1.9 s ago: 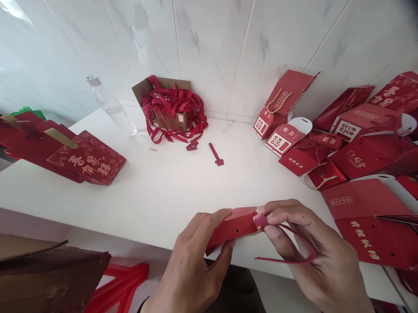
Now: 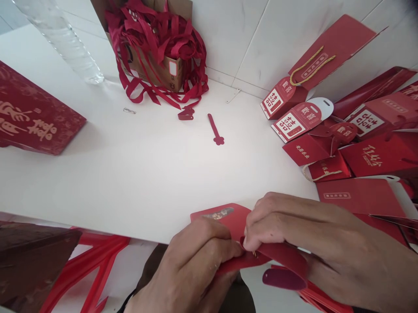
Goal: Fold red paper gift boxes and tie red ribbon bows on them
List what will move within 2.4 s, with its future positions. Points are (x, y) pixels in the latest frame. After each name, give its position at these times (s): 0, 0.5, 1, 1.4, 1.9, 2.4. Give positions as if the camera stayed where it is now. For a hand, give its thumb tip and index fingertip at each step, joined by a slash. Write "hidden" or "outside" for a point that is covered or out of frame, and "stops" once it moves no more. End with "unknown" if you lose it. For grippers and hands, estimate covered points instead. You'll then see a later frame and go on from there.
small red paper gift box: (232, 233) (232, 237) (231, 242) (231, 242) (232, 238) (231, 235)
dark red handle strap with gold fastener: (299, 263) (309, 301) (308, 312) outside (314, 287) (333, 278)
left hand: (229, 261)/(243, 254) (231, 281)/(251, 283) (234, 280)/(248, 291) (228, 276)/(250, 285) (228, 268)/(248, 263) (233, 257)/(253, 255)
right hand: (269, 250)/(248, 256) (273, 271)/(257, 289) (273, 278)/(255, 290) (269, 277)/(253, 288) (268, 252)/(254, 258) (275, 235)/(273, 234)

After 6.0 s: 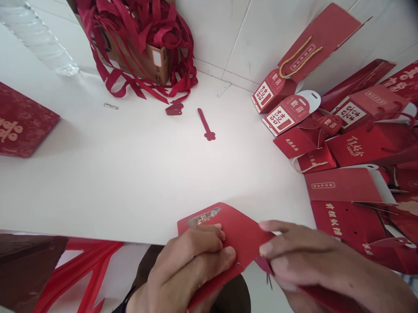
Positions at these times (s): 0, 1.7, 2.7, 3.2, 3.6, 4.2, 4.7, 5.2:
small red paper gift box: (229, 243) (221, 255) (223, 257) (225, 245) (231, 249) (225, 243) (225, 242) (224, 232)
dark red handle strap with gold fastener: (330, 297) outside (291, 277) (278, 258) (296, 268) (305, 285) (287, 251) (273, 240)
left hand: (213, 265)/(231, 257) (219, 279)/(231, 295) (234, 259)/(238, 261) (234, 242)/(241, 241) (232, 238)/(237, 239) (228, 241)/(231, 243) (228, 238)/(235, 238) (222, 229)/(231, 230)
right hand: (289, 297)/(273, 284) outside/(241, 303) (253, 258)/(243, 266) (258, 253)/(251, 235) (268, 245)/(259, 249) (274, 267)/(266, 271) (256, 227)/(253, 233) (264, 231)/(266, 211)

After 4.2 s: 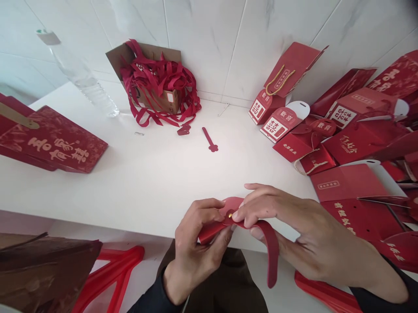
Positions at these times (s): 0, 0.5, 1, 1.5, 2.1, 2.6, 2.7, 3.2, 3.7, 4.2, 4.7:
small red paper gift box: (221, 219) (221, 218) (222, 215) (221, 215) (218, 216) (220, 216) (220, 215) (224, 214) (226, 215) (230, 212) (229, 212)
dark red handle strap with gold fastener: (270, 237) (260, 216) (259, 218) (256, 226) (255, 227) (259, 231) (262, 232) (257, 228) (255, 220) (258, 213) (258, 212)
left hand: (227, 224)/(226, 221) (226, 221)/(229, 216) (221, 214)/(226, 211) (223, 214)/(228, 210) (224, 215)/(228, 210) (224, 216)/(229, 209) (225, 218)/(230, 210) (224, 218)/(230, 206) (223, 222)/(234, 208) stops
right hand: (253, 229)/(244, 228) (240, 203)/(237, 206) (248, 209)/(248, 193) (233, 216)/(237, 209) (231, 217)/(237, 209) (233, 220)/(234, 210) (240, 222)/(238, 215) (258, 231)/(247, 221) (239, 223)/(237, 214) (239, 215)/(238, 215) (238, 214)/(237, 219)

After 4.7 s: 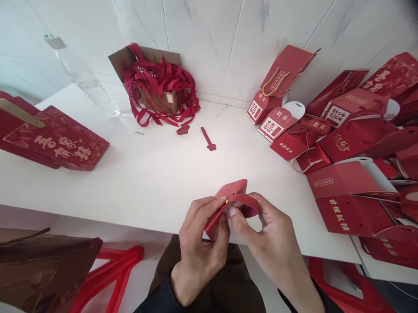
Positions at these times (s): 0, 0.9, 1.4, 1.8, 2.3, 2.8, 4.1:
dark red handle strap with gold fastener: (251, 204) (247, 191) (247, 196) (246, 193) (251, 194) (249, 204) (243, 189)
left hand: (221, 214)/(227, 200) (217, 209)/(225, 197) (218, 212)/(225, 197) (217, 211)/(225, 197) (218, 212)/(225, 198) (221, 212)/(226, 199) (214, 206)/(222, 194)
right hand: (232, 207)/(232, 212) (242, 200)/(238, 191) (245, 201)/(239, 194) (244, 196)/(236, 191) (245, 198)/(238, 203) (230, 206)/(234, 217) (232, 199)/(228, 198)

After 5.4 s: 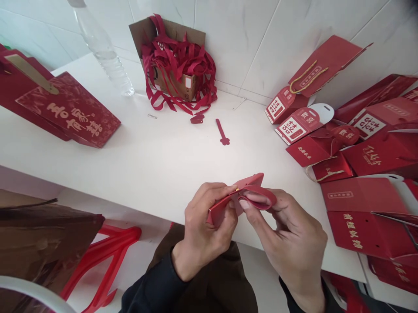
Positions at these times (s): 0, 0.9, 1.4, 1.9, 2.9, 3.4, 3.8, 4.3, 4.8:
dark red handle strap with gold fastener: (266, 197) (268, 193) (269, 190) (269, 190) (269, 188) stops
right hand: (245, 202)/(247, 199) (244, 202)/(246, 198) (245, 197)/(247, 198) (249, 199)/(241, 196) (247, 196)/(239, 194) (245, 195)/(240, 195) (244, 198)/(243, 194) (247, 201)/(242, 199) (245, 200)/(242, 198)

